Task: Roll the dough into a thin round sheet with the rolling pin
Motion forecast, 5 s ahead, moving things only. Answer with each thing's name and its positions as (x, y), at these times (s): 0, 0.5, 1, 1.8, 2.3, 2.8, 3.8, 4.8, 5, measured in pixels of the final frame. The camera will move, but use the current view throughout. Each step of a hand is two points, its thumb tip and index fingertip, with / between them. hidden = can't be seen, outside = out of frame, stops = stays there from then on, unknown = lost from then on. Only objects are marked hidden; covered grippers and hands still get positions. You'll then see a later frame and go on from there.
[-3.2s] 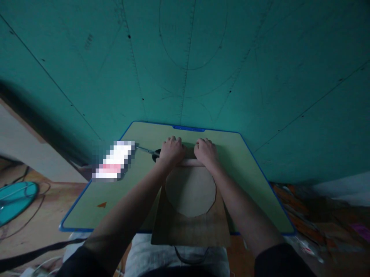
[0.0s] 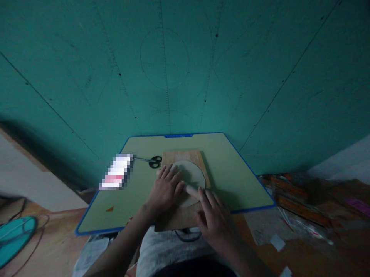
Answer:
wooden rolling pin: (186, 188) (196, 177) (195, 181) (199, 169) (191, 175) (196, 164) (192, 161) (182, 163) (189, 167)
left hand: (182, 182)/(183, 173) (202, 160)/(201, 153) (194, 165)/(194, 159) (203, 151)/(201, 144) (186, 167)/(185, 158) (193, 148)/(191, 146) (190, 147)/(185, 145) (184, 159)/(176, 152) (193, 173)/(190, 160)
right hand: (199, 209)/(197, 188) (210, 183)/(208, 174) (201, 191)/(202, 176) (210, 167)/(211, 167) (202, 177)/(205, 170) (210, 152)/(211, 154) (201, 147)/(200, 148) (187, 141)/(185, 140) (194, 148)/(192, 145)

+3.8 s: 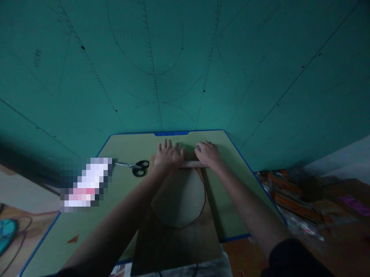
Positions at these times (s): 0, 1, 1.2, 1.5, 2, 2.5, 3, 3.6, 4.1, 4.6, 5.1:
wooden rolling pin: (186, 165) (174, 167) (182, 173) (184, 177) (173, 173) (173, 174) (180, 175) (159, 208) (153, 193) (153, 190) (163, 182)
left hand: (184, 149)/(178, 145) (175, 165)/(167, 155) (187, 183)/(183, 166) (199, 200)/(190, 172) (177, 187)/(177, 168) (180, 196)/(179, 177) (180, 203)/(188, 183) (125, 235)/(144, 205) (149, 184)/(148, 173) (149, 185)/(145, 174) (166, 168)/(164, 158)
right hand: (197, 148)/(196, 148) (180, 140)/(178, 139) (189, 149)/(187, 145) (188, 150)/(186, 145) (172, 143)/(169, 144) (167, 145)/(166, 146) (178, 150)/(174, 148) (179, 211)/(174, 191) (161, 175)/(162, 164) (162, 182)/(163, 168) (173, 179)/(177, 164)

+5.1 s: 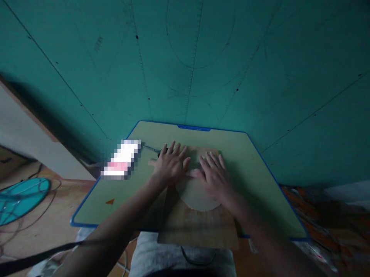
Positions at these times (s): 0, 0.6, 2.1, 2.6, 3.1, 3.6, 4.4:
wooden rolling pin: (184, 171) (185, 174) (194, 158) (195, 157) (227, 176) (250, 181) (208, 189)
round dough sheet: (199, 186) (199, 186) (199, 186) (199, 186) (199, 186) (198, 178) (197, 188)
left hand: (189, 158)/(186, 149) (182, 162)/(178, 152) (201, 137)/(198, 139) (200, 133)/(197, 138) (180, 154)/(181, 151) (184, 162)/(179, 160) (183, 178)/(184, 167)
right hand: (195, 170)/(198, 157) (191, 184)/(195, 166) (206, 160)/(206, 152) (204, 165)/(206, 155) (243, 200)/(237, 185) (264, 205)/(257, 192) (231, 208)/(219, 192)

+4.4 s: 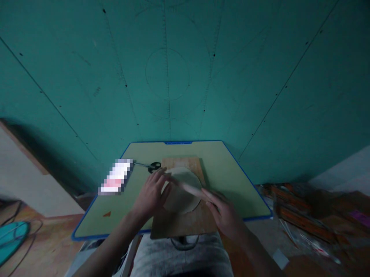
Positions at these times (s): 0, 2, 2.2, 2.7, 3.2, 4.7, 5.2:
wooden rolling pin: (191, 189) (192, 178) (187, 185) (186, 176) (187, 181) (179, 175) (181, 173)
left hand: (169, 183)/(170, 175) (190, 159)/(190, 159) (180, 178)/(180, 172) (185, 164)/(181, 160) (183, 175)/(178, 169) (184, 176)/(177, 164) (182, 183)/(183, 170)

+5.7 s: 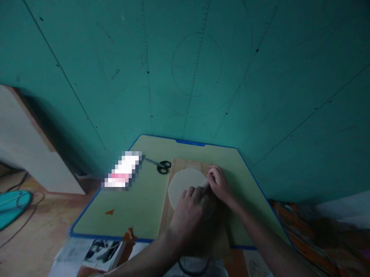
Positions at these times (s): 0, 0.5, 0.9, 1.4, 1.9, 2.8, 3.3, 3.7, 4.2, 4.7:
wooden rolling pin: (202, 192) (196, 204) (175, 190) (191, 199) (172, 186) (171, 188) (184, 194) (165, 180) (157, 168) (148, 174)
left hand: (203, 204)/(207, 197) (189, 223)/(198, 203) (174, 210)/(177, 194) (181, 219)/(193, 198) (164, 199)/(168, 185) (167, 205)/(171, 189) (173, 211)/(185, 191) (158, 188)/(160, 181) (148, 186)/(148, 191) (146, 198)/(142, 196)
right hand: (210, 174)/(207, 177) (196, 180)/(189, 169) (172, 164)/(169, 156) (197, 184)/(191, 173) (173, 164)/(170, 157) (166, 166)/(161, 156) (189, 176)/(183, 167) (169, 158)/(165, 151) (198, 164)/(195, 158) (200, 173)/(202, 175)

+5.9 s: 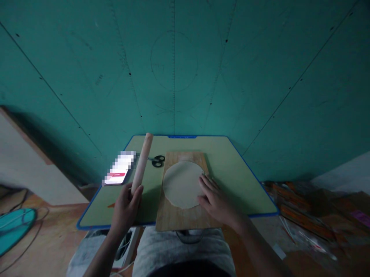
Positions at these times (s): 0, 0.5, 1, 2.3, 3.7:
wooden rolling pin: (141, 165) (142, 165) (185, 190) (186, 196) (181, 183)
left hand: (143, 187)/(139, 189) (143, 187)/(139, 189) (166, 205)/(170, 199) (149, 199)/(150, 187) (147, 205)/(149, 191)
right hand: (199, 194)/(197, 178) (176, 209)/(179, 187) (206, 186)/(202, 174) (184, 188)/(178, 176) (176, 185)/(171, 171)

